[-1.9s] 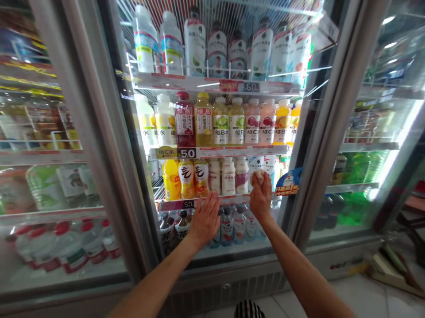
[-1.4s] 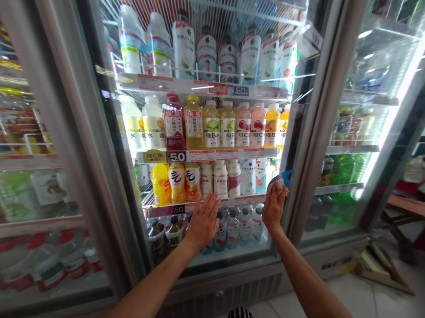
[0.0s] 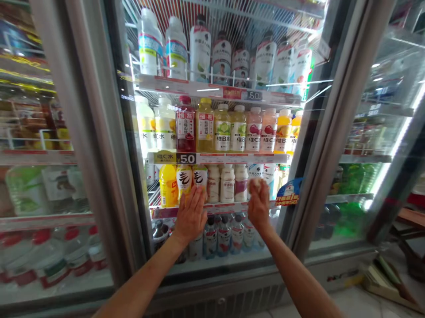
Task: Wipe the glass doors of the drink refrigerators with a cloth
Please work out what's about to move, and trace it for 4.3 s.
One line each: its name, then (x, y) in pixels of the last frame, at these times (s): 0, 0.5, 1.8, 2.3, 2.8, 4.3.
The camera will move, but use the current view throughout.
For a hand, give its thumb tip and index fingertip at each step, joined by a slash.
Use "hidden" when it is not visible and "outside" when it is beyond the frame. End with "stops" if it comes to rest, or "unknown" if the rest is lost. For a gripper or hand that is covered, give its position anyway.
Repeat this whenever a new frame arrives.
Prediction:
small white wiping cloth: (255, 185) (242, 174) (131, 202) (147, 140) (172, 173) (296, 132)
left hand: (204, 209)/(205, 192) (182, 211)/(179, 194) (123, 223)/(109, 204) (132, 201)/(116, 179) (158, 185)/(150, 163) (204, 163)/(203, 141)
right hand: (255, 195)/(255, 181) (231, 196)/(228, 182) (141, 207)/(127, 200) (158, 170)/(140, 157) (189, 175)/(171, 165) (282, 148)/(284, 131)

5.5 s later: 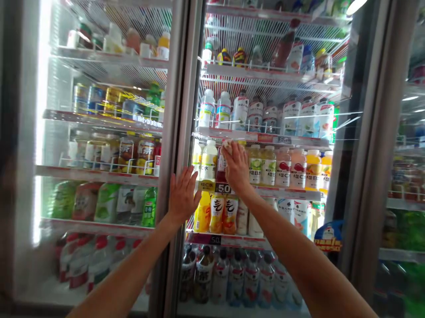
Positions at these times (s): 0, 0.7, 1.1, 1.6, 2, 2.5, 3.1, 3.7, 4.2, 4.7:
small white wiping cloth: (226, 146) (223, 161) (249, 183) (253, 224) (260, 232) (265, 216) (220, 209) (210, 185) (249, 206) hidden
left hand: (199, 190)/(198, 172) (193, 194)/(191, 176) (219, 211)/(221, 193) (241, 231)/(245, 215) (247, 239)/(252, 223) (229, 249)/(234, 231) (224, 224)/(219, 206) (220, 202)/(223, 189) (235, 208)/(246, 200) (243, 177)/(249, 164)
right hand: (225, 172)/(217, 158) (226, 186)/(216, 175) (253, 206)/(244, 194) (264, 231)/(251, 221) (272, 236)/(261, 223) (267, 235)/(260, 223) (222, 232)/(219, 218) (262, 206)/(264, 192) (273, 205)/(278, 190) (290, 197)/(300, 183)

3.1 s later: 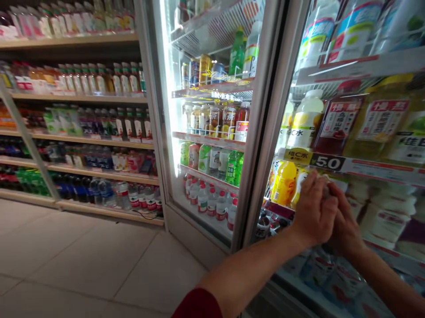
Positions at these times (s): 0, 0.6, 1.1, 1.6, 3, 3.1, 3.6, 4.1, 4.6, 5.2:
small white wiping cloth: (325, 184) (311, 151) (398, 193) hidden hidden hidden (381, 65) (395, 129) outside hidden
left hand: (337, 205)/(327, 180) (326, 176)/(337, 158) (355, 189)/(393, 182) (399, 140)/outside outside outside (392, 100)/(398, 71) (380, 159)/outside outside outside
right hand: (320, 212)/(322, 195) outside outside outside outside outside outside outside outside unknown

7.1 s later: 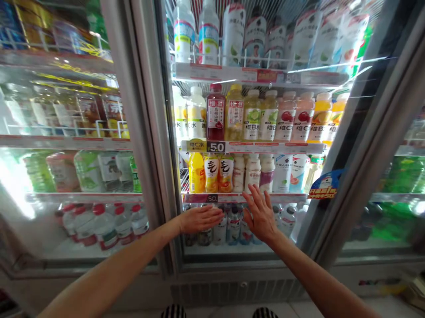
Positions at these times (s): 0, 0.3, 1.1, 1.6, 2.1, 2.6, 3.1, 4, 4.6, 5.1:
small white wiping cloth: hidden hidden hidden hidden hidden hidden hidden hidden (197, 79) (238, 85)
left hand: (210, 214)/(221, 214) (199, 200)/(210, 192) (228, 197)/(240, 193) (250, 181)/(262, 174) (275, 190)/(288, 186) (304, 180)/(316, 175) (323, 179)/(333, 173) (270, 152)/(289, 146) (204, 99)/(208, 78) (221, 94)/(236, 74)

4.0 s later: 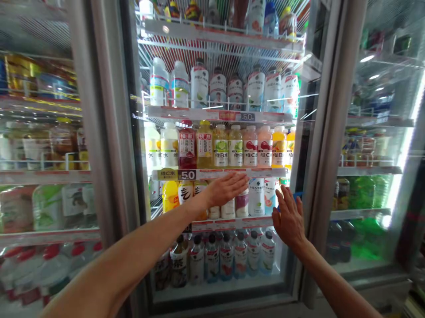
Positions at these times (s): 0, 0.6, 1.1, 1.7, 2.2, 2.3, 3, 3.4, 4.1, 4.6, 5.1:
small white wiping cloth: hidden (158, 124) (194, 127) (173, 97) (178, 114) (179, 117) (278, 124) (248, 121) (259, 153) (237, 168) (279, 174)
left hand: (231, 181)/(246, 175) (165, 139)/(168, 123) (181, 134)/(191, 120) (183, 118)/(188, 100) (188, 141)/(186, 118) (180, 145)/(173, 122) (178, 145)/(167, 122) (177, 146)/(168, 123) (184, 169)/(178, 149) (184, 182)/(180, 164) (183, 194)/(181, 179)
right hand: (276, 206)/(278, 188) (230, 172)/(231, 152) (230, 169)/(230, 147) (230, 161)/(230, 140) (183, 132)/(184, 112) (175, 128)/(177, 111) (267, 134)/(271, 119) (255, 134)/(253, 118) (262, 168)/(261, 152) (249, 180)/(241, 167) (257, 188)/(263, 173)

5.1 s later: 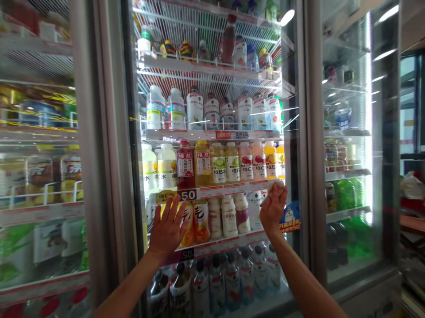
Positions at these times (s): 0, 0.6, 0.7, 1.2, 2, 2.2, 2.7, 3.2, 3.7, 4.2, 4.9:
small white wiping cloth: (278, 186) (210, 221) (237, 203) (287, 221) (248, 241) (202, 271) (174, 249) (147, 307) (148, 260) (134, 259) (111, 212)
left hand: (187, 218)/(186, 202) (183, 241)/(182, 224) (182, 246)/(182, 228) (184, 266)/(183, 248) (174, 309)/(178, 280) outside/(169, 287) outside/(146, 297) outside/(134, 305) outside/(139, 298) outside/(93, 315) (97, 315)/(94, 282)
right hand: (259, 201)/(263, 187) (229, 226)/(219, 216) (236, 220)/(231, 207) (270, 239)/(275, 224) (240, 265)/(237, 250) (210, 283)/(197, 272) (181, 284)/(167, 274) (160, 308)/(142, 306) (161, 287)/(145, 280) (141, 283)/(125, 277) (120, 239)/(90, 232)

